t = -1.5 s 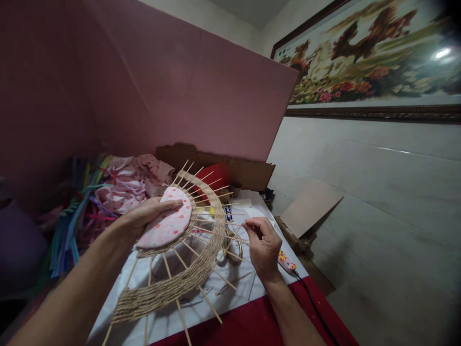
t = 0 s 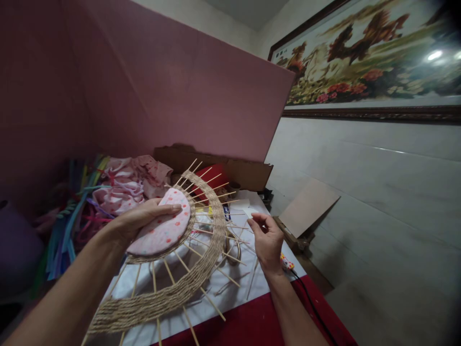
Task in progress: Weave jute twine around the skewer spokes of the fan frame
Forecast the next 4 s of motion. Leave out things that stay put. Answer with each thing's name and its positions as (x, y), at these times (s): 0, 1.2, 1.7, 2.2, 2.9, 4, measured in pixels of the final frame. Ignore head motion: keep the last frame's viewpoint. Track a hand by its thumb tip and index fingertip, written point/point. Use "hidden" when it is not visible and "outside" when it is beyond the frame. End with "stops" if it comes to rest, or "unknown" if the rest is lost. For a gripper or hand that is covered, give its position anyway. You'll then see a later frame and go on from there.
fan frame with skewer spokes, jute band and pink dotted center: (179, 231) (191, 238) (204, 197) (237, 213) (242, 225) (248, 219)
left hand: (180, 211)/(180, 216) (194, 219)/(191, 221) (190, 200)/(194, 193) (237, 234)/(241, 251) (178, 184)/(190, 193) (201, 217)/(203, 222)
right hand: (250, 219)/(252, 216) (250, 219)/(247, 215) (219, 243)/(220, 227) (236, 229)/(232, 236) (249, 226)/(247, 223) (254, 220)/(255, 212)

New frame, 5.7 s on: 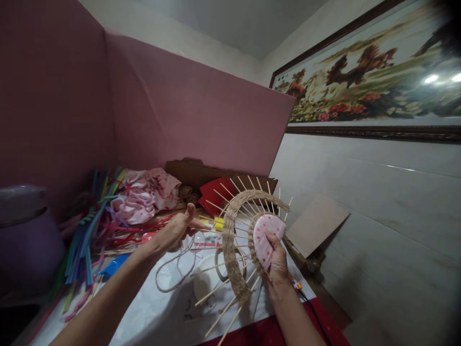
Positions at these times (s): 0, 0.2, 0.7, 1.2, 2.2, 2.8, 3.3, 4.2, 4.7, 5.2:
fan frame with skewer spokes, jute band and pink dotted center: (259, 234) (258, 232) (257, 231) (259, 230) (263, 234) (264, 231) (264, 230) (269, 232) stops
left hand: (191, 204)/(207, 231) (199, 209)/(206, 230) unknown
right hand: (265, 233)/(263, 226) (265, 233)/(264, 226) (264, 234)/(265, 227) (266, 233)/(268, 227) (270, 232)/(269, 226) (272, 231)/(273, 226) (272, 232)/(273, 227) (277, 232)/(273, 227) (278, 233)/(274, 228) (279, 233)/(278, 228)

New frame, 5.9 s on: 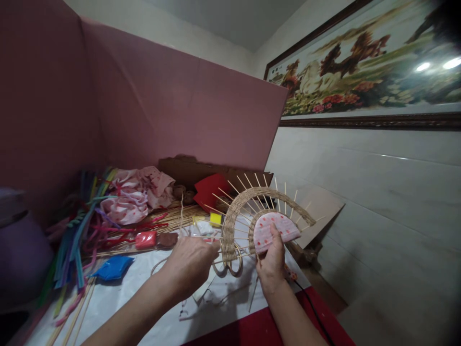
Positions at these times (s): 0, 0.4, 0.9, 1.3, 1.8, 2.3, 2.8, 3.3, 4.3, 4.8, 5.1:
left hand: (209, 252)/(210, 259) (210, 254)/(218, 252) (211, 247)/(211, 251) unknown
right hand: (274, 226)/(272, 221) (275, 226)/(274, 222) (278, 226)/(276, 222) (279, 226)/(275, 223) (278, 227)/(273, 225) (278, 227)/(273, 226) (279, 226)/(279, 225) (277, 225)/(277, 223) (273, 228)/(268, 225) (265, 227)/(260, 223) (265, 227)/(260, 222)

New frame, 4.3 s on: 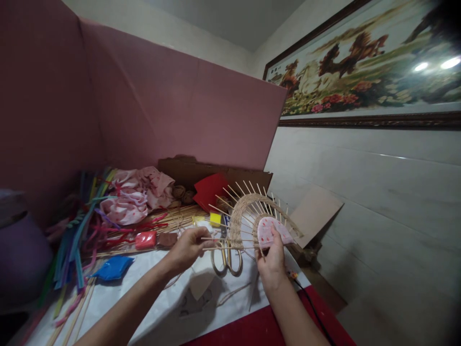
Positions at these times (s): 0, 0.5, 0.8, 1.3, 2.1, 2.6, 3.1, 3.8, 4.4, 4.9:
fan frame with skewer spokes, jute band and pink dotted center: (264, 227) (257, 228) stops
left hand: (218, 243)/(211, 248) (224, 251)/(221, 254) (225, 252)/(224, 257) (217, 250)/(218, 246) (221, 244)/(216, 249) (222, 245)/(217, 250) (220, 255)/(218, 255) (220, 251)/(216, 251) (222, 248)/(218, 255) (221, 249)/(211, 255)
right hand: (272, 227)/(267, 224) (264, 227)/(260, 222) stops

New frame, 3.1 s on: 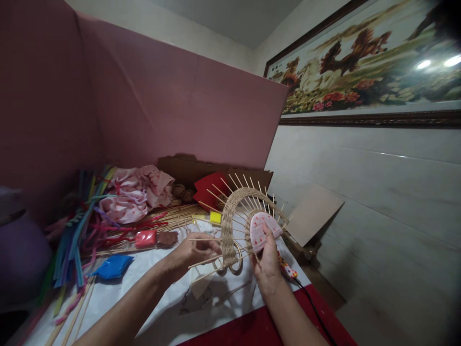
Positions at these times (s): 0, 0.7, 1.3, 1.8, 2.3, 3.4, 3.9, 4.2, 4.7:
left hand: (220, 254)/(219, 253) (220, 250)/(216, 250) (222, 246)/(219, 253) (221, 247)/(211, 254) (220, 256)/(218, 254) (215, 254)/(209, 253) (201, 233)/(197, 237) (196, 230)/(192, 232) (195, 228)/(192, 230)

